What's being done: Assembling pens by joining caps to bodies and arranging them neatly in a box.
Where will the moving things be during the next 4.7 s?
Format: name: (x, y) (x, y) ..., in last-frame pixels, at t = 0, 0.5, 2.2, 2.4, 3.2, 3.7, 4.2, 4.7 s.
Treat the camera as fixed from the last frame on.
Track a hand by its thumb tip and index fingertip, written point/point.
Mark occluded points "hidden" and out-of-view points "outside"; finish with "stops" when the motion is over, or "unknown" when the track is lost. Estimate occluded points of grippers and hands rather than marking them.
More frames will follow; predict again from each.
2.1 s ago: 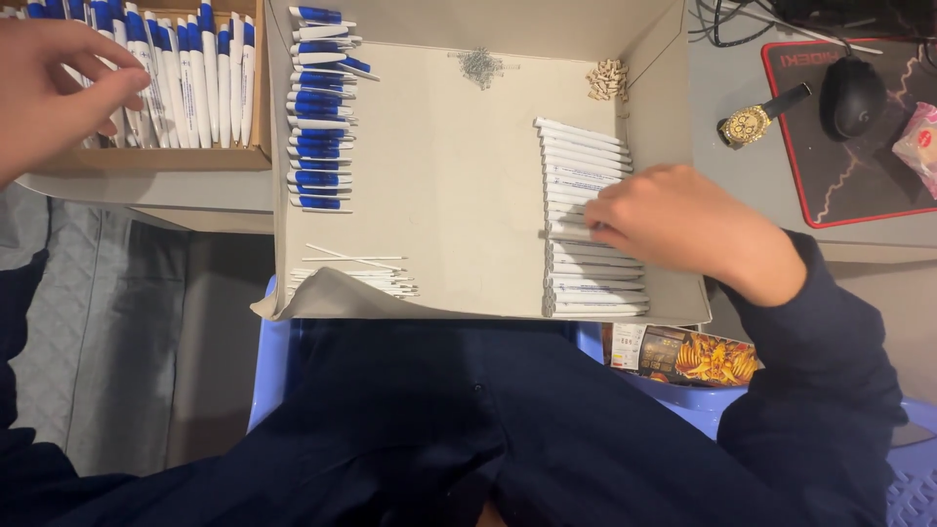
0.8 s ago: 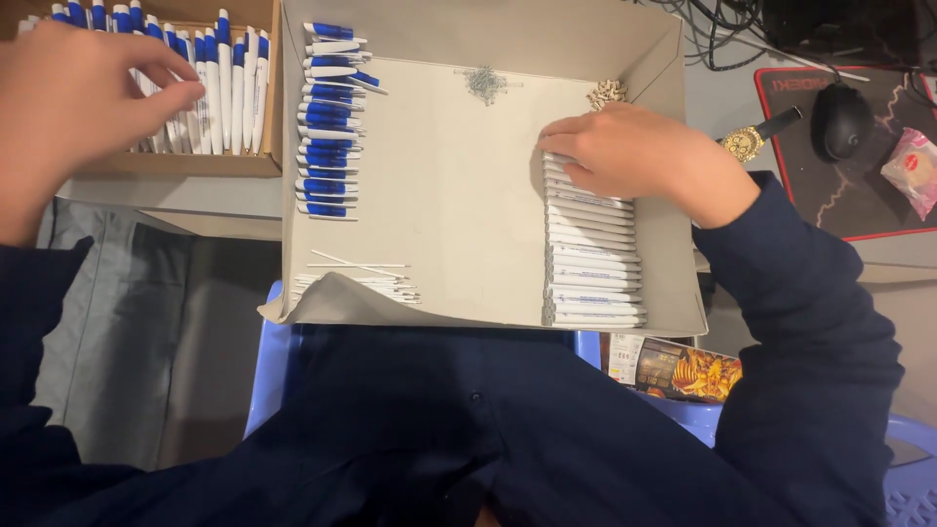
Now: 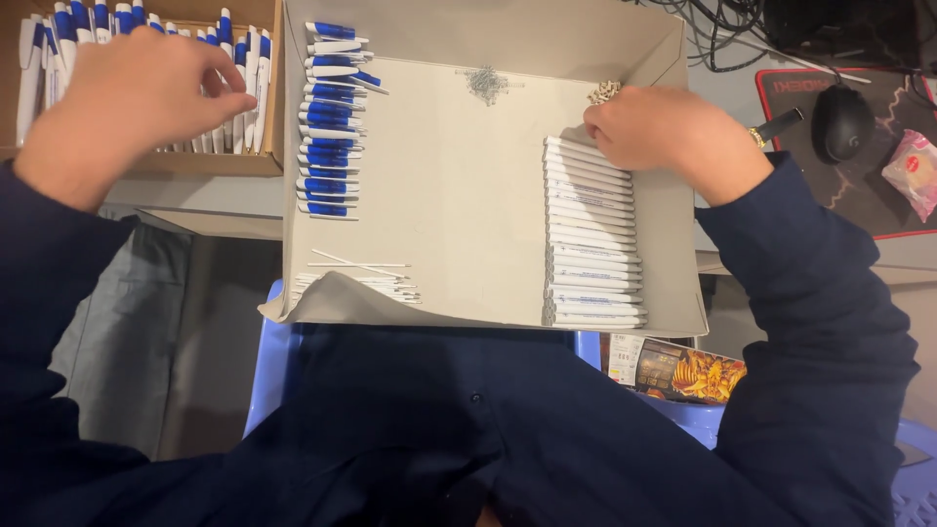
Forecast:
white pen barrel: hidden hidden (220, 27) (272, 3) (517, 211) (528, 215) (532, 203) (525, 206)
left hand: (250, 100)/(232, 98) (262, 100)/(234, 95) outside/(174, 33) outside/(167, 18) (449, 199)/(473, 192) (457, 202)/(470, 191) (445, 194)/(463, 184) (440, 209)/(453, 203)
right hand: (612, 125)/(613, 151) (611, 124)/(603, 137) (564, 247)/(552, 252) (566, 243)/(552, 246) (564, 234)/(548, 203) (558, 234)/(566, 241) (580, 209)/(577, 237) (578, 199)/(587, 235)

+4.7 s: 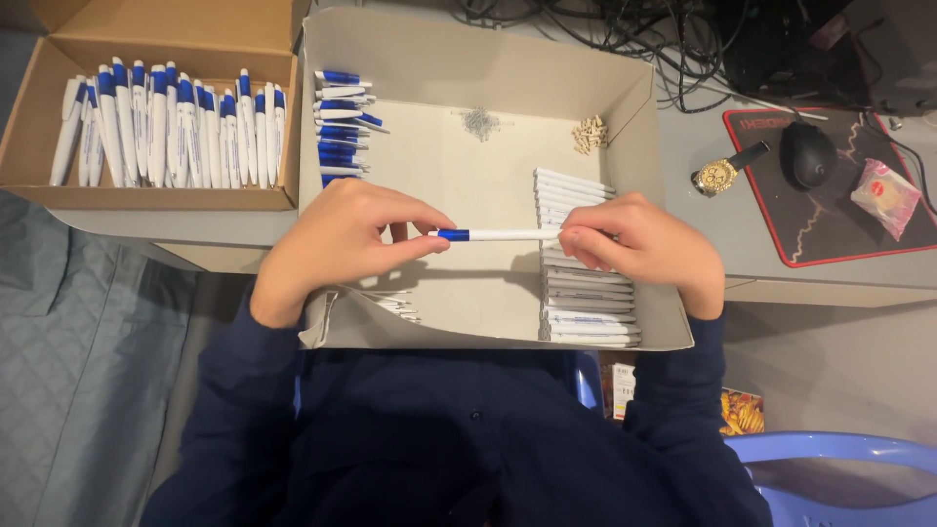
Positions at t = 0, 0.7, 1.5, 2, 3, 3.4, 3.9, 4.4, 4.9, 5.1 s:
left hand: (440, 238)/(452, 232) (435, 238)/(453, 229) (433, 239)/(452, 229) (437, 242)/(453, 225) (443, 248)/(460, 221) (439, 239)/(457, 219) (441, 233)/(448, 237) (441, 227)/(438, 260) (444, 225)/(435, 265) (448, 231)/(451, 244)
right hand: (567, 227)/(578, 261) (562, 230)/(561, 256) (559, 236)/(559, 258) (562, 236)/(560, 257) (565, 236)/(553, 249) (567, 228)/(563, 258) (565, 233)/(558, 252) (566, 238)/(556, 244) (563, 245)/(549, 235) (566, 239)/(552, 235)

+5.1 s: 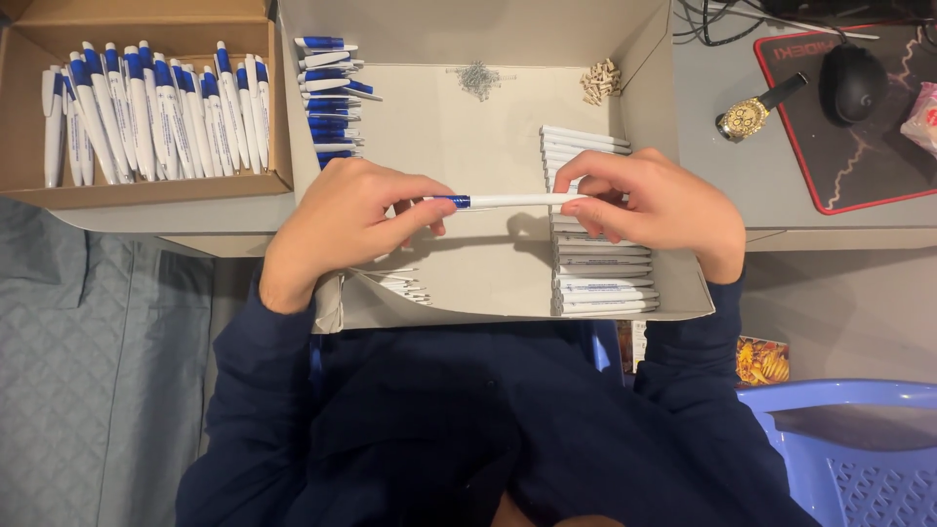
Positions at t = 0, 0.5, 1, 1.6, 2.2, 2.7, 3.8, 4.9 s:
left hand: (446, 205)/(451, 218) (443, 217)/(455, 190) (441, 214)/(452, 198) (437, 211)/(453, 210) (434, 193)/(449, 213) (441, 210)/(453, 185) (437, 198)/(449, 213) (442, 208)/(450, 191)
right hand: (575, 202)/(559, 199) (576, 187)/(571, 217) (577, 197)/(559, 204) (578, 205)/(560, 197) (579, 199)/(559, 194) (580, 184)/(568, 211) (575, 208)/(557, 197) (572, 194)/(556, 206)

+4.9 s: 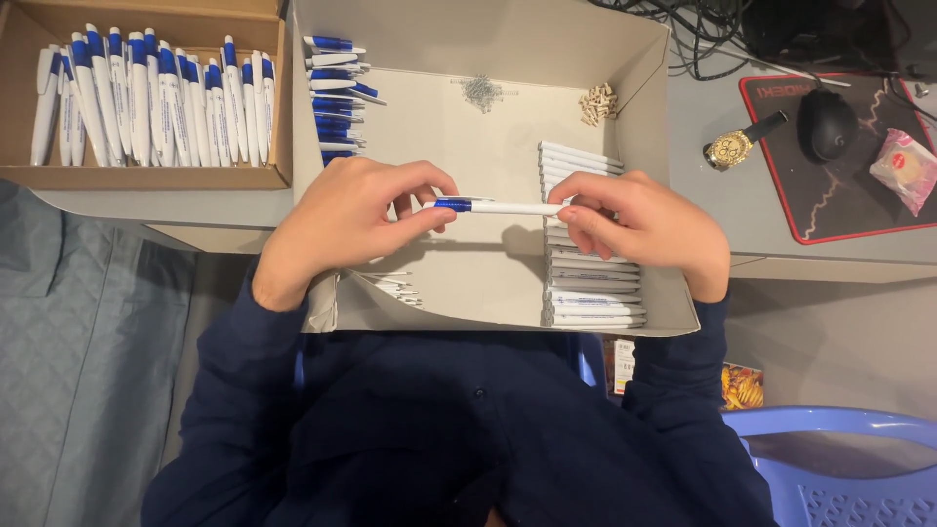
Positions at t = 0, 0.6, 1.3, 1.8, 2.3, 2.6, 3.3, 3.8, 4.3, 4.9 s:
white pen barrel: (524, 208) (524, 211) (525, 208) (525, 206) (526, 202) (527, 190) (533, 184) (530, 191) stops
blue pen cap with clip: (452, 205) (453, 208) (455, 208) (451, 202) (453, 197) (445, 180) (422, 119) (510, 63) hidden hidden
left hand: (443, 213)/(452, 197) (438, 210)/(451, 211) (438, 198)/(434, 232) (446, 219)/(454, 190) (438, 196)/(451, 204) (438, 180)/(446, 179) (410, 128)/(417, 113) (493, 64)/(487, 51) (578, 41)/(573, 67) (592, 52)/(580, 83)

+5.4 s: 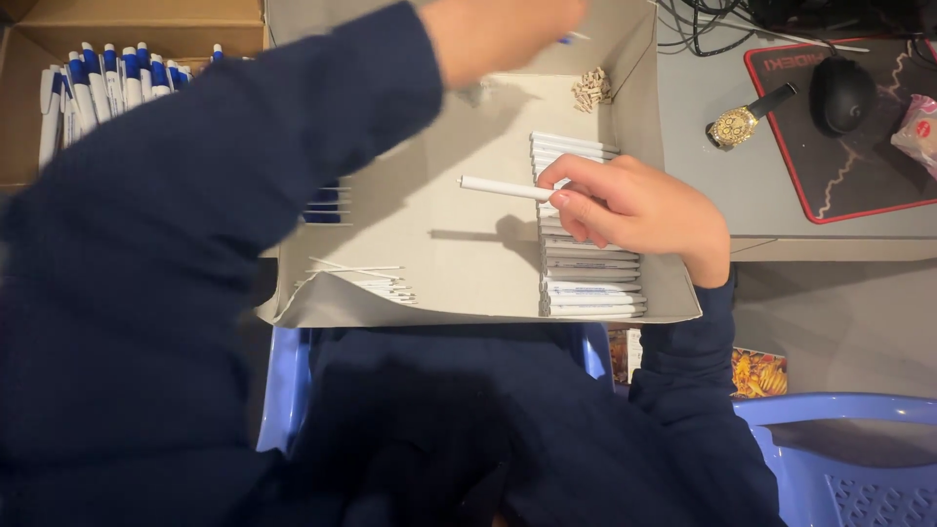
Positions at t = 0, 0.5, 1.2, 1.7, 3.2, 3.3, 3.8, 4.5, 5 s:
white pen barrel: (514, 189) (514, 190) (514, 188) (514, 189) (539, 209) (548, 211) (551, 208) stops
thin white ink refill: hidden hidden hidden hidden hidden hidden (482, 195) (443, 190) (419, 207)
small metal spring: hidden hidden hidden hidden hidden hidden hidden (496, 194) (469, 215)
right hand: (564, 193)/(542, 203) (564, 190)/(546, 206) (563, 194)/(550, 200) (563, 196)/(549, 200) (553, 213)/(538, 207) (550, 218)/(535, 210) (554, 208)/(526, 208) stops

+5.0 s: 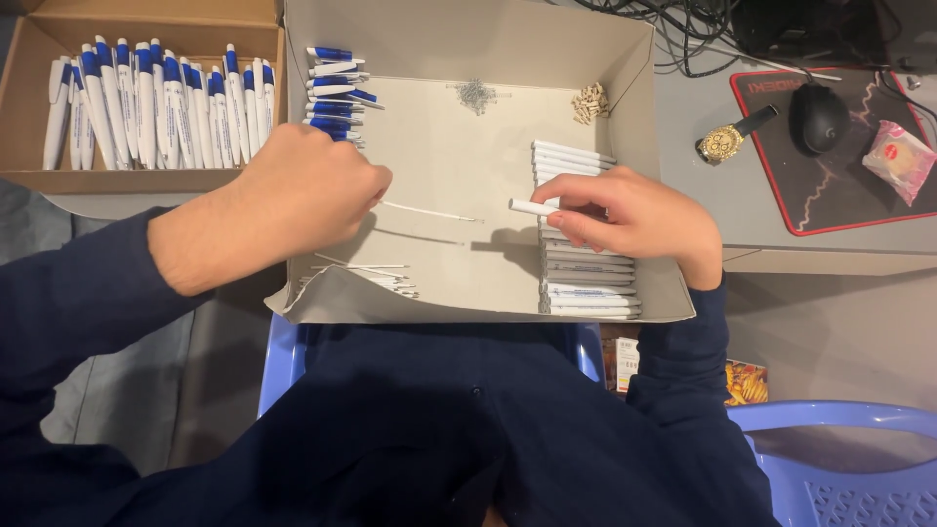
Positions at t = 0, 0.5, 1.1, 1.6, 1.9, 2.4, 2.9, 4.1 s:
white pen barrel: (558, 212) (576, 198) (585, 205) (578, 210) (578, 211) (578, 211) (578, 209) (578, 220)
thin white ink refill: (425, 211) (465, 200) (481, 206) (395, 249) hidden hidden hidden hidden
small metal spring: (473, 220) (514, 204) (533, 211) (535, 223) (535, 224) (535, 224) (534, 221) hidden
left hand: (363, 195)/(354, 196) (396, 193)/(390, 192) (415, 196)/(407, 197) (344, 226)/(344, 227) (309, 250)/(316, 254) (465, 231)/(462, 212) (518, 219)/(513, 217) (435, 63)/(438, 76)
right hand: (561, 213)/(534, 213) (564, 208)/(546, 199) (558, 210)/(552, 218) (556, 216)/(549, 224) (556, 217)/(548, 224) (553, 218)/(552, 226) (555, 218)/(555, 226) (566, 218)/(558, 218)

